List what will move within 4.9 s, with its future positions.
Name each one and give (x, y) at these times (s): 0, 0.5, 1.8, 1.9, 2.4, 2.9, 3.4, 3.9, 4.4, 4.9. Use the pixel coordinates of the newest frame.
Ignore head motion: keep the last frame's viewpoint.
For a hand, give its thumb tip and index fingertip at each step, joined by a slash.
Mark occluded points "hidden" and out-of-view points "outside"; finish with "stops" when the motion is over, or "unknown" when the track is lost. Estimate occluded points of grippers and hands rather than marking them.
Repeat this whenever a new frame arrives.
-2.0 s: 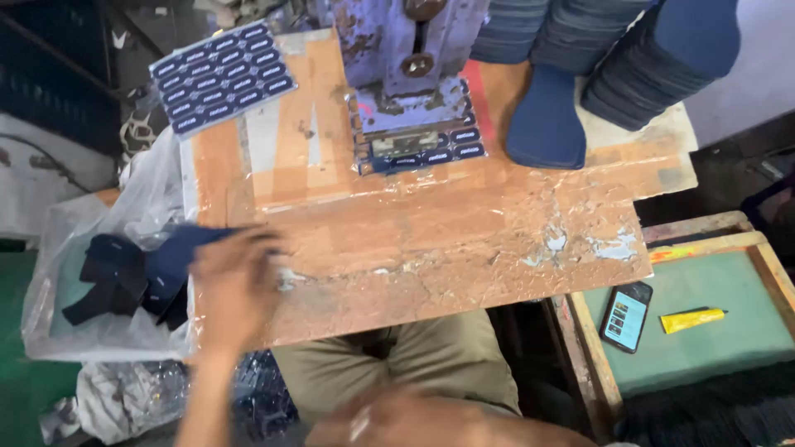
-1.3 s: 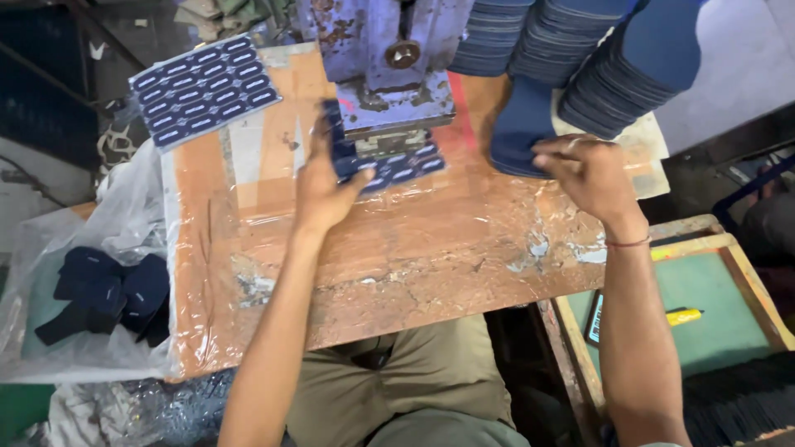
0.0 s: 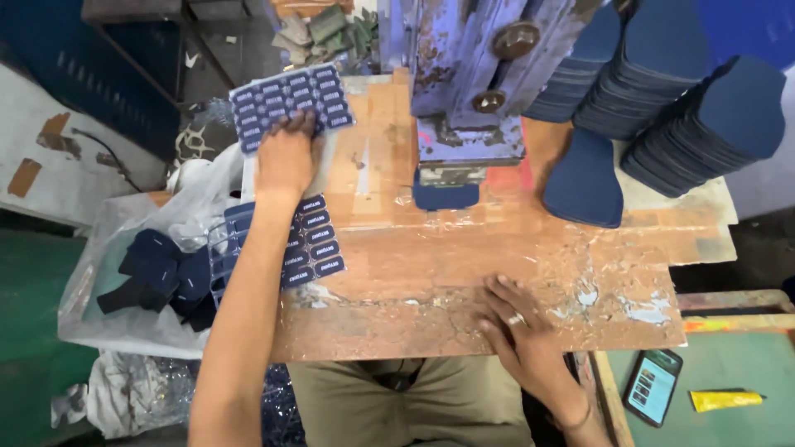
partly used navy label sheet: (288, 246) (288, 246) (288, 246) (288, 246) (288, 246) (257, 290) (438, 286) (520, 365) (550, 287) (570, 276)
nearly full navy label sheet: (292, 106) (475, 294) (498, 214) (498, 215) (499, 216) (501, 211) (501, 211) (501, 211) (501, 211) (477, 199)
navy fabric shoe tongue: (238, 242) (238, 242) (238, 242) (238, 242) (238, 242) (218, 280) (424, 248) (418, 255) hidden hidden
left hand: (320, 137)/(304, 111) (461, 353)/(475, 336) (443, 254)/(434, 211) (444, 254)/(435, 211) (445, 254)/(435, 211) (242, 316)/(197, 304) (400, 250)/(390, 214) (458, 284)/(452, 258) (315, 235)/(299, 204) (434, 188)/(417, 177)
right hand: (483, 325)/(485, 295) (494, 335)/(492, 317) (522, 230)/(526, 234) (522, 230)/(524, 235) (521, 230)/(523, 233) (531, 315)/(537, 280) (482, 265)/(468, 250) (548, 354)/(543, 345) (602, 286)/(617, 275) (601, 234)/(619, 212)

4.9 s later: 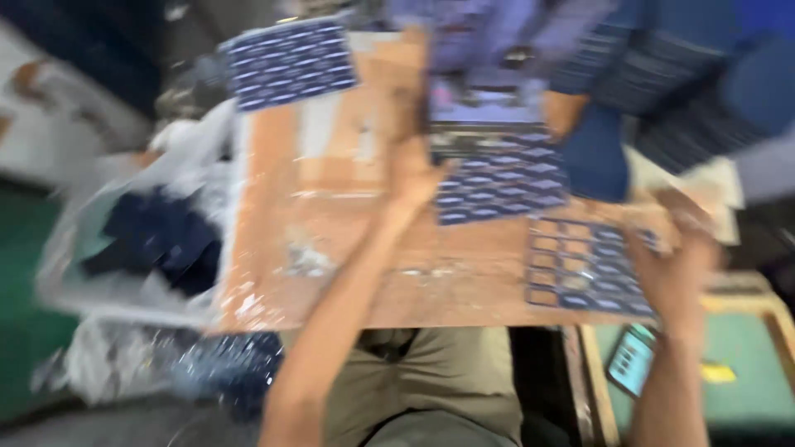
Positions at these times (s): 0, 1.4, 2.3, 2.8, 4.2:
partly used navy label sheet: (590, 264) (620, 282) (624, 298) (486, 167) (492, 162)
nearly full navy label sheet: (501, 178) (313, 236) stops
navy fabric shoe tongue: (596, 155) (477, 170) stops
left hand: (455, 162)/(439, 150) (461, 224)/(455, 177) (460, 226)/(450, 185) (460, 227)/(452, 186) (468, 225)/(458, 183)
right hand: (628, 223)/(652, 202) (468, 219)/(485, 181) (667, 322)/(668, 304) (533, 167)/(536, 149) (538, 157)/(535, 159)

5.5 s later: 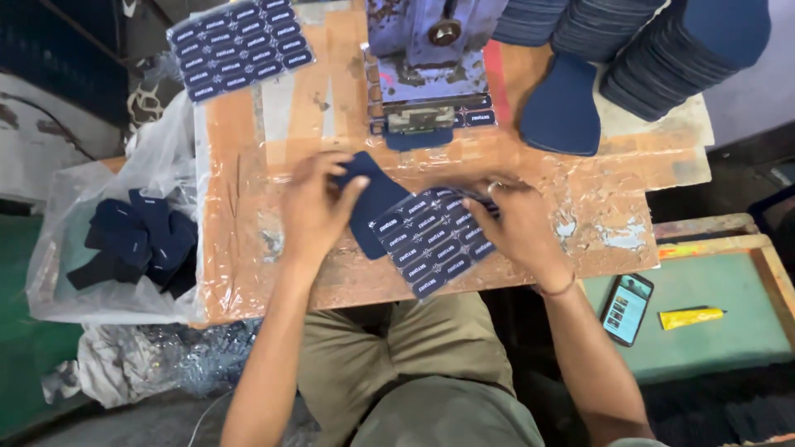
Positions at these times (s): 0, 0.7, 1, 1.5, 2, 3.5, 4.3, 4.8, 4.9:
partly used navy label sheet: (441, 117) (441, 117) (441, 117) (410, 123) (248, 185) (234, 192) stops
nearly full navy label sheet: (435, 240) (532, 218) (538, 218) (585, 237) (585, 237) (511, 195) (470, 137) (478, 135) (478, 136)
navy fabric shoe tongue: (374, 202) (281, 189) hidden hidden hidden hidden hidden hidden hidden
navy fabric shoe tongue: (419, 138) (419, 138) (419, 138) (388, 125) (227, 207) (211, 219) stops
navy fabric shoe tongue: (562, 107) (562, 107) (562, 107) (561, 109) (479, 183) (414, 131) stops
left hand: (355, 174)/(329, 148) (343, 220)/(347, 208) (372, 171)/(359, 155) (404, 144)/(365, 84) (239, 237)/(158, 191) (407, 185)/(404, 142) (420, 185)/(404, 146) stops
right hand: (466, 206)/(471, 192) (575, 202)/(589, 182) (590, 195)/(600, 184) (565, 165)/(579, 132) (502, 255)/(500, 230) (553, 222)/(562, 186) (512, 145)/(515, 134) stops

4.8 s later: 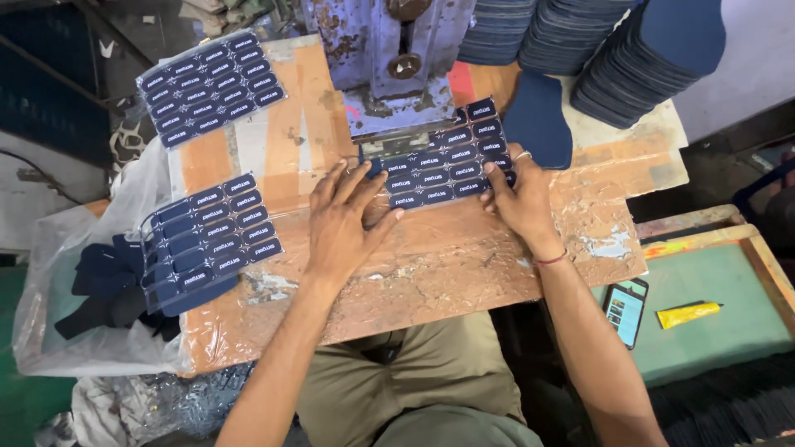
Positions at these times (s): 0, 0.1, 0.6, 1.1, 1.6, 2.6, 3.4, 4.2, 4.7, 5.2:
partly used navy label sheet: (211, 238) (211, 238) (211, 238) (365, 272) (396, 376) (555, 228) (551, 241) (551, 241) (547, 254) (384, 180)
nearly full navy label sheet: (447, 160) (447, 161) (450, 160) (450, 160) (450, 160) (453, 149) (244, 261) (233, 258) stops
navy fabric shoe tongue: (189, 267) (189, 267) (189, 267) (336, 280) (379, 271) hidden hidden hidden hidden hidden
navy fabric shoe tongue: (376, 166) (376, 166) (376, 166) (376, 166) (376, 166) (369, 147) (172, 237) stops
navy fabric shoe tongue: (538, 120) (538, 120) (538, 120) (538, 120) (538, 120) (538, 120) (423, 220) (396, 164) stops
left hand: (400, 214)/(381, 176) (401, 214)/(382, 176) (297, 188)/(260, 151) (351, 259)/(321, 250) (373, 218)/(387, 238) (409, 151)/(353, 115) (192, 273)/(118, 242) (394, 216)/(377, 177) (397, 223)/(373, 176) (394, 219)/(369, 175)
right hand: (487, 164)/(488, 155) (487, 162)/(489, 155) (505, 217)/(522, 179) (401, 293)/(412, 222) (460, 376)/(445, 368) (611, 237)/(618, 221) (445, 295)/(442, 262) (422, 229)/(427, 185) (578, 234)/(579, 230) (437, 179)/(435, 145)

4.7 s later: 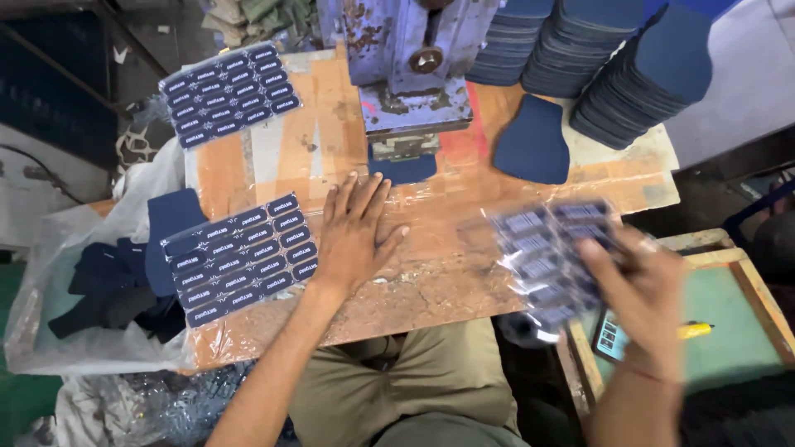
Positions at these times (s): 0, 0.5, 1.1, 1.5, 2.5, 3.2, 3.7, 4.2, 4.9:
partly used navy label sheet: (553, 263) (393, 187) (394, 197) (393, 195) (401, 192) (401, 192) (401, 192) (399, 178) (273, 281)
nearly full navy label sheet: (241, 258) (241, 258) (241, 258) (241, 258) (255, 269) (416, 277) (519, 238) (559, 234) (565, 255)
navy fabric shoe tongue: (175, 236) (175, 236) (175, 236) (175, 236) (159, 256) (381, 278) (335, 235) hidden hidden
navy fabric shoe tongue: (404, 169) (404, 169) (404, 169) (404, 169) (404, 169) (404, 169) (404, 169) (381, 138) (236, 207)
navy fabric shoe tongue: (533, 142) (533, 142) (533, 142) (533, 142) (533, 142) (533, 142) (533, 142) (533, 142) (495, 194)
left hand: (405, 229)/(383, 183) (402, 225)/(379, 182) (407, 233)/(382, 187) (410, 235)/(383, 187) (193, 291)/(161, 271) (384, 232)/(387, 241) (390, 279)/(393, 257) (402, 160)/(337, 105) (263, 251)/(224, 208)
right hand: (583, 244)/(583, 241) (445, 189)/(443, 156) (446, 194)/(445, 160) (446, 192)/(446, 159) (480, 282)/(491, 241) (467, 284)/(449, 271) (557, 240)/(568, 230) (594, 220)/(603, 225) (536, 252)/(529, 234)

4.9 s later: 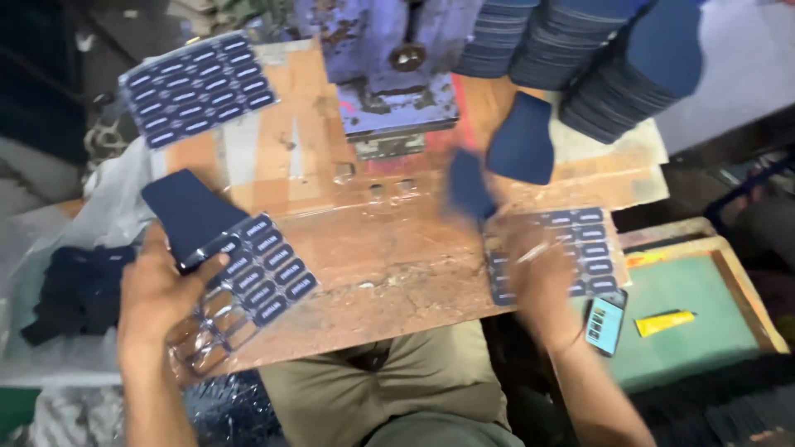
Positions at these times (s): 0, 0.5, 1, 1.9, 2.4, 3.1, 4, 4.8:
partly used navy label sheet: (242, 292) (204, 290) (204, 290) (204, 290) (204, 290) (204, 290) (262, 321) (411, 316)
nearly full navy label sheet: (553, 255) (553, 255) (553, 255) (431, 168) (422, 155) stops
navy fabric shoe tongue: (195, 216) (168, 225) (168, 225) (168, 225) (168, 225) (168, 225) (179, 280) (348, 244)
navy fabric shoe tongue: (470, 189) (368, 166) (376, 165) (357, 172) stops
left hand: (229, 261)/(183, 217) (368, 220)/(350, 178) (378, 227)/(366, 181) (365, 221)/(353, 182) (376, 218)/(356, 179) (379, 220)/(362, 177) (231, 318)/(208, 294) (358, 247)/(352, 243)
right hand: (515, 246)/(507, 228) (390, 218)/(397, 168) (392, 222)/(390, 186) (471, 170)/(473, 161) (460, 151)/(463, 144) (463, 148)/(464, 143) (453, 293)/(461, 249) (475, 281)/(470, 270)

